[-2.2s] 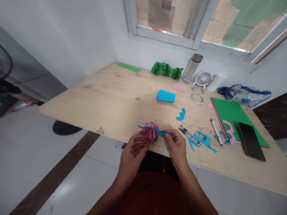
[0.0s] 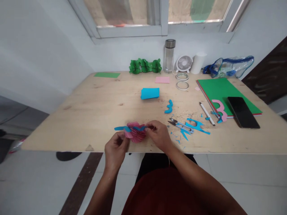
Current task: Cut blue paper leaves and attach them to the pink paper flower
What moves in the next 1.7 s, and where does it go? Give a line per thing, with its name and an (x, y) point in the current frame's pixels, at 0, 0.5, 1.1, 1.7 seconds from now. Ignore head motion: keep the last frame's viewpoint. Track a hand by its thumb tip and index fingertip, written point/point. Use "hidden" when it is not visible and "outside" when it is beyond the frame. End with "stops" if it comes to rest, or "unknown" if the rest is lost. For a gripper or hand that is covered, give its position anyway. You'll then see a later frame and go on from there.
right hand: (147, 129)/(143, 127) (146, 130)/(142, 130) (151, 128)/(149, 130) (147, 129)/(142, 128)

